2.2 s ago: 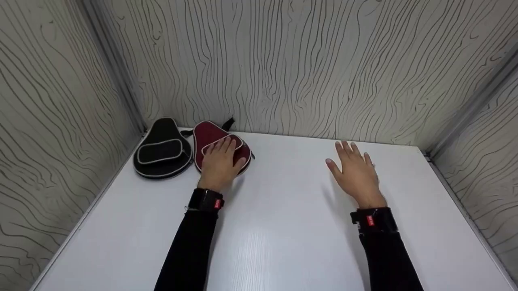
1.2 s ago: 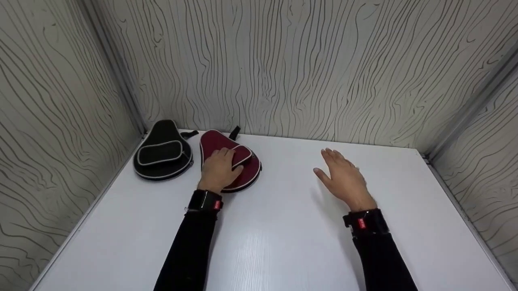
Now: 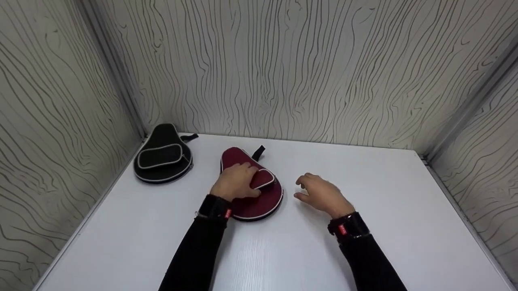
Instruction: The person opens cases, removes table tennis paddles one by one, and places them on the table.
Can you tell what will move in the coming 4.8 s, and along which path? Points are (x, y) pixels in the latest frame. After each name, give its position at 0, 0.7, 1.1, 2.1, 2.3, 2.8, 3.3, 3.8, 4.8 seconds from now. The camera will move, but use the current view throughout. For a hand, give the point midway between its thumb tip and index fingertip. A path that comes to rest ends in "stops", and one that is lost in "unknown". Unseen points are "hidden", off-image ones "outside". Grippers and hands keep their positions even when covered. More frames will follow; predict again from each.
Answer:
burgundy paddle case with white piping: (250, 184) (259, 190) (260, 192) (259, 191) (260, 191) (260, 192) (261, 192) (260, 190) (252, 180)
left hand: (264, 188) (272, 193) (273, 193) (272, 193) (272, 193) (274, 194) (274, 195) (271, 193) (264, 185)
right hand: (303, 198) (299, 215) (300, 213) (299, 215) (298, 214) (298, 215) (297, 214) (302, 213) (296, 207)

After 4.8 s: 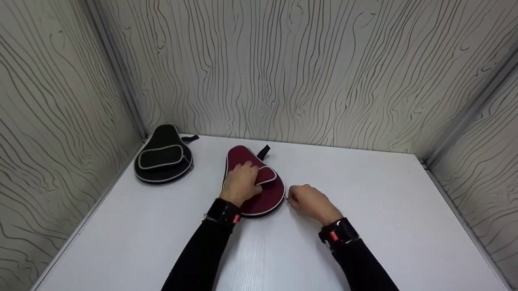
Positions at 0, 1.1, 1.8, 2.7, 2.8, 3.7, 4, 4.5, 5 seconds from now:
burgundy paddle case with white piping: (253, 182) (252, 181) (252, 182) (266, 190) (268, 191) (281, 193) stops
left hand: (264, 187) (264, 187) (266, 187) (281, 187) (284, 188) (287, 196) (282, 201) stops
right hand: (296, 209) (291, 219) (292, 220) (316, 206) (319, 204) (329, 199) stops

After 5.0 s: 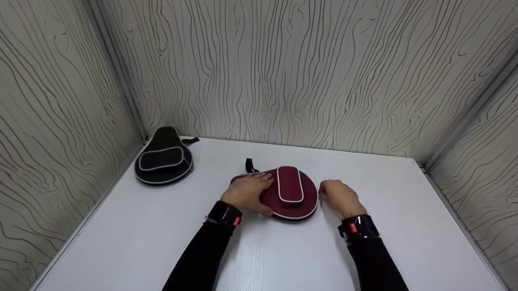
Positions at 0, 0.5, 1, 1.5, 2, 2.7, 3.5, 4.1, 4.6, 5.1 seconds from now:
burgundy paddle case with white piping: (278, 192) (273, 188) (270, 185) (268, 181) (268, 180) (268, 180) (270, 180) (282, 186) (289, 194) (289, 194)
left hand: (278, 202) (277, 198) (275, 195) (275, 193) (275, 192) (275, 192) (276, 192) (286, 203) (299, 221) (299, 224)
right hand: (328, 203) (323, 203) (320, 204) (317, 205) (312, 208) (306, 211) (309, 210) (325, 204) (334, 203) (333, 203)

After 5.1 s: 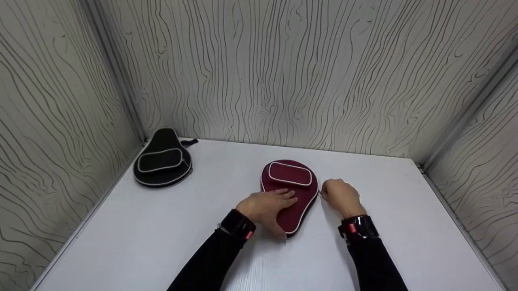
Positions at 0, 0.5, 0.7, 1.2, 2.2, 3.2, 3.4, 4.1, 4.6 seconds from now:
burgundy paddle case with white piping: (288, 195) (288, 194) (287, 193) (284, 191) (277, 184) (265, 178) (264, 177) (260, 179) (259, 186)
left hand: (298, 225) (298, 223) (298, 223) (297, 219) (292, 212) (284, 204) (282, 203) (285, 204) (289, 211)
right hand: (332, 204) (329, 203) (329, 204) (323, 205) (311, 208) (300, 212) (298, 214) (305, 209) (313, 203)

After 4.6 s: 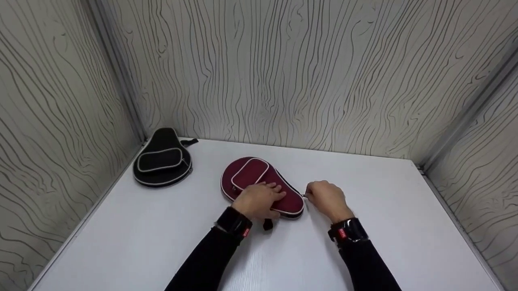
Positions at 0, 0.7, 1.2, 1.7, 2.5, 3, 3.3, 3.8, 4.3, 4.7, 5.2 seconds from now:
burgundy paddle case with white piping: (259, 187) (258, 188) (255, 185) (252, 183) (248, 182) (248, 182) (248, 182) (248, 182) (249, 181) (252, 182) (263, 192)
left hand: (289, 212) (290, 209) (287, 205) (284, 203) (280, 201) (280, 201) (280, 201) (280, 201) (278, 202) (277, 202) (280, 216)
right hand: (313, 204) (315, 205) (312, 206) (309, 209) (306, 213) (300, 214) (297, 216) (293, 216) (296, 215) (304, 208) (310, 209)

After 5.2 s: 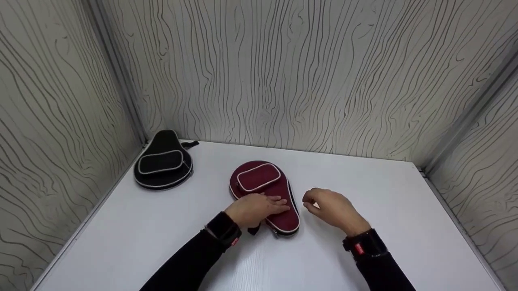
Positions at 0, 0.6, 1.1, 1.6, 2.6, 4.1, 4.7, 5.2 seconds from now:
burgundy paddle case with white piping: (264, 195) (272, 207) (272, 208) (272, 207) (278, 204) (278, 193) stops
left hand: (281, 219) (280, 230) (288, 246) (289, 256) (292, 243) (285, 224) (275, 214) (272, 205)
right hand: (311, 212) (317, 212) (318, 213) (318, 213) (317, 214) (312, 222) (319, 219) (320, 218)

